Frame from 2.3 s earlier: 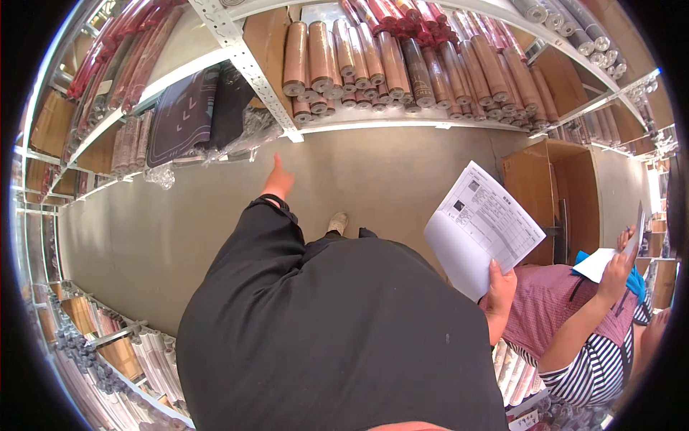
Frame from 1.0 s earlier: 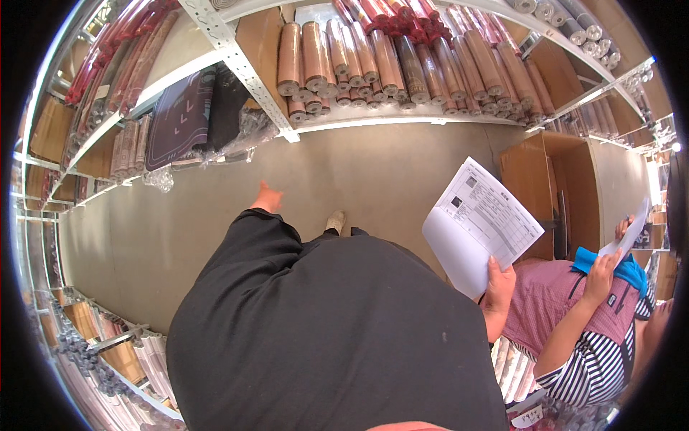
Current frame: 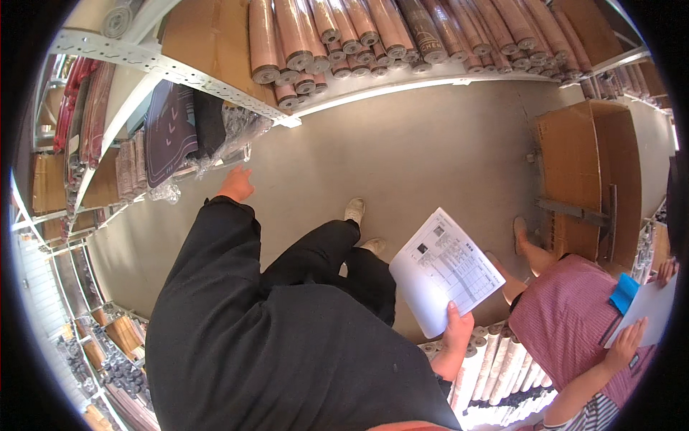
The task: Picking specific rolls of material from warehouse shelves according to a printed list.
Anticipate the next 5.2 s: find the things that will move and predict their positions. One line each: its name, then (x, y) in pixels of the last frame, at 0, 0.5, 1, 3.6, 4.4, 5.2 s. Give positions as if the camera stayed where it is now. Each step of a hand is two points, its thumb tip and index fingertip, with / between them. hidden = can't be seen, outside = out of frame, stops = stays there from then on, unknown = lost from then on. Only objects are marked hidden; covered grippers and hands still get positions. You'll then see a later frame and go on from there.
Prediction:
printed paper list: (445, 272) (440, 242) (441, 244) (430, 250) (436, 229) (435, 234)
left hand: (250, 189)/(249, 171) (272, 123)/(278, 116) (293, 104)/(299, 98) (301, 102)/(307, 94) (275, 134)/(276, 130) (309, 161)/(316, 152)
right hand: (453, 304)/(453, 296) (440, 268)/(445, 262) (437, 263)/(442, 258) (427, 270)/(433, 266) (437, 253)/(443, 245) (438, 251)/(441, 244)

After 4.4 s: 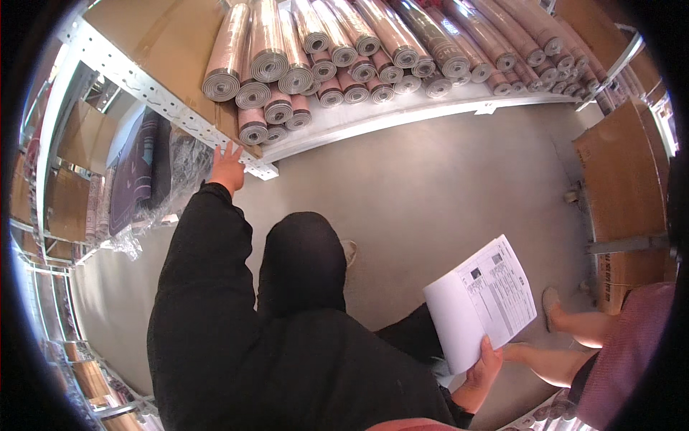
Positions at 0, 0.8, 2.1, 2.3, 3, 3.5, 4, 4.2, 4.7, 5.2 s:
left hand: (238, 175)/(242, 170) (280, 211)/(291, 198) (302, 201)/(306, 190) (302, 203)/(305, 191) (304, 200)/(307, 188) (308, 198)/(311, 188) (307, 187)/(313, 178) (311, 188)/(318, 177) stops
right hand: (486, 339)/(491, 324) (480, 331)/(481, 320) (486, 327)/(487, 317) (486, 327)/(487, 317) (484, 330)/(486, 320) (486, 330)/(488, 320) (473, 322)/(473, 316) stops

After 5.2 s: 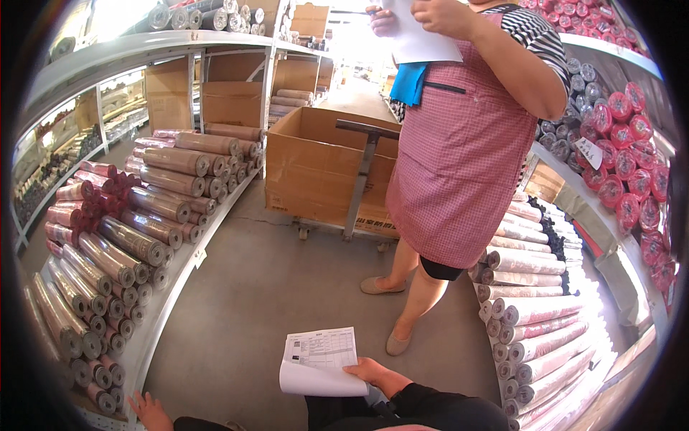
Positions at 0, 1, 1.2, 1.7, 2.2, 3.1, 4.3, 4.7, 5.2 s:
printed paper list: (321, 363) (317, 361) (316, 360) (313, 351) (292, 350) (246, 349) (426, 154) (368, 251) (174, 422)
left hand: (160, 411)/(156, 399) (162, 414)/(156, 399) (162, 412)/(155, 398) (157, 409)/(154, 400) (166, 418)/(154, 399) (182, 359)/(188, 356) unknown
right hand: (343, 369)/(340, 366) (339, 366)/(336, 364) (339, 366)/(338, 363) (341, 358)/(339, 356) (321, 357)/(314, 351) (299, 368)/(290, 356) (541, 235)/(486, 220) (497, 234)/(436, 223) outside/(255, 389)

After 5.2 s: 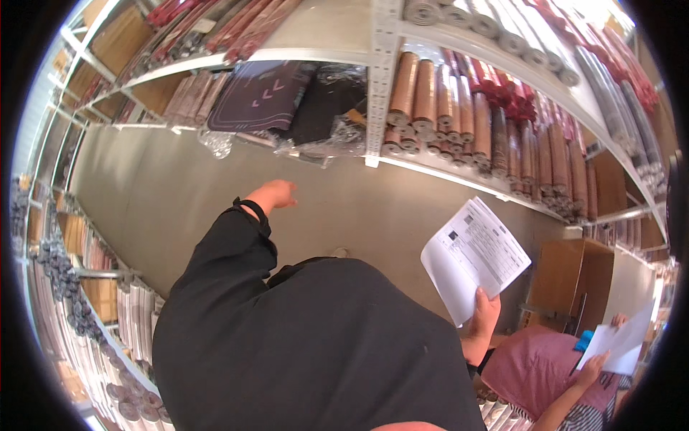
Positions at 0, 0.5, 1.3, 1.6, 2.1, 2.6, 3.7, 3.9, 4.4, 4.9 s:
printed paper list: (474, 259) (391, 219) (208, 181) (188, 164) (162, 142) (143, 167) (130, 218) (135, 213) (166, 212) (172, 212)
left hand: (295, 203)/(291, 189) (226, 237)/(223, 235) (158, 282)/(159, 285) (135, 232)/(137, 234) (129, 244)/(131, 242) (126, 154)/(126, 148) (133, 152)/(137, 146) (140, 144)/(143, 141) (182, 118)/(186, 119) (192, 121)/(196, 117)
right hand: (480, 289)/(485, 277) (412, 242)/(413, 231) (214, 184)/(219, 178) (192, 162)/(196, 157) (164, 139)/(170, 137) (137, 175)/(143, 173) (123, 227)/(129, 227) (128, 221)/(133, 221) (156, 218)/(162, 220) (161, 218)/(167, 220)

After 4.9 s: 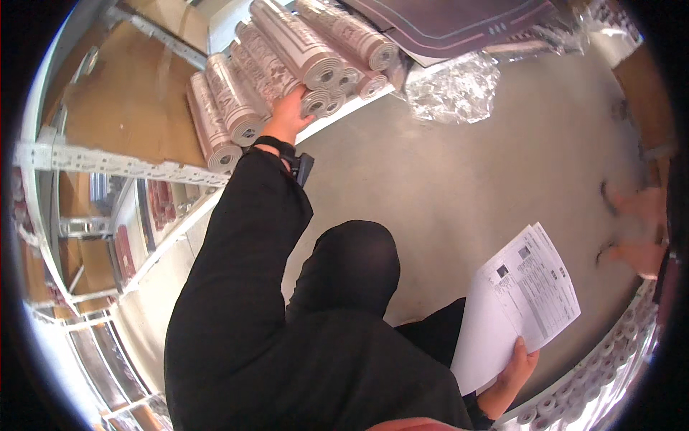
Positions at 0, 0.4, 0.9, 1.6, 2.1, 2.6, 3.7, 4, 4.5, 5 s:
printed paper list: (515, 306) (520, 297) (517, 297) (518, 304) (511, 313) (498, 312) (490, 306) (489, 307) (489, 308) (487, 317)
left hand: (313, 95)/(304, 90) (301, 130)/(291, 119) (213, 177)/(222, 159) (217, 167)/(223, 155) (235, 143)/(248, 125) (242, 146)/(255, 122) (285, 94)/(304, 94) (284, 98)/(302, 96) (320, 116)/(332, 107) (332, 106)/(341, 101)
right hand: (519, 342)/(526, 327) (531, 337)/(536, 318) (533, 339)/(538, 317) (530, 348)/(535, 328) (523, 346)/(526, 332) (513, 346)/(517, 333) (505, 344)/(509, 329) (504, 345)/(509, 330) (503, 347)/(508, 333) (496, 354)/(502, 342)

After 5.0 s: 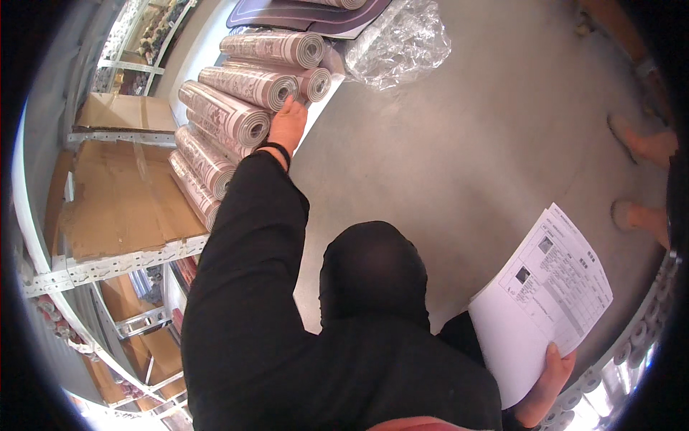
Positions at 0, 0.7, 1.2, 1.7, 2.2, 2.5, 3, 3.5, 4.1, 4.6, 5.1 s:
printed paper list: (539, 302) (536, 293) (544, 282) (545, 273) (546, 262) (547, 264) (549, 267) (550, 278) (550, 278) (532, 276) (528, 269)
left hand: (297, 123)/(304, 113) (296, 138)/(314, 114) (295, 221)/(320, 187) (276, 321)/(281, 296) (282, 326)/(280, 299) (285, 320)/(282, 287) (257, 192)/(244, 177) (249, 108)/(255, 120) (255, 115)/(268, 117) (246, 138)/(265, 134) (247, 137)/(268, 135)
right hand: (554, 345)/(561, 324) (554, 333)/(562, 309) (564, 313)/(568, 287) (574, 294)/(572, 266) (575, 278)/(571, 251) (577, 281)/(574, 253) (575, 289)/(577, 264) (571, 309)/(577, 286) (571, 310)/(576, 286) (557, 301)/(561, 280) (548, 291)/(550, 273)

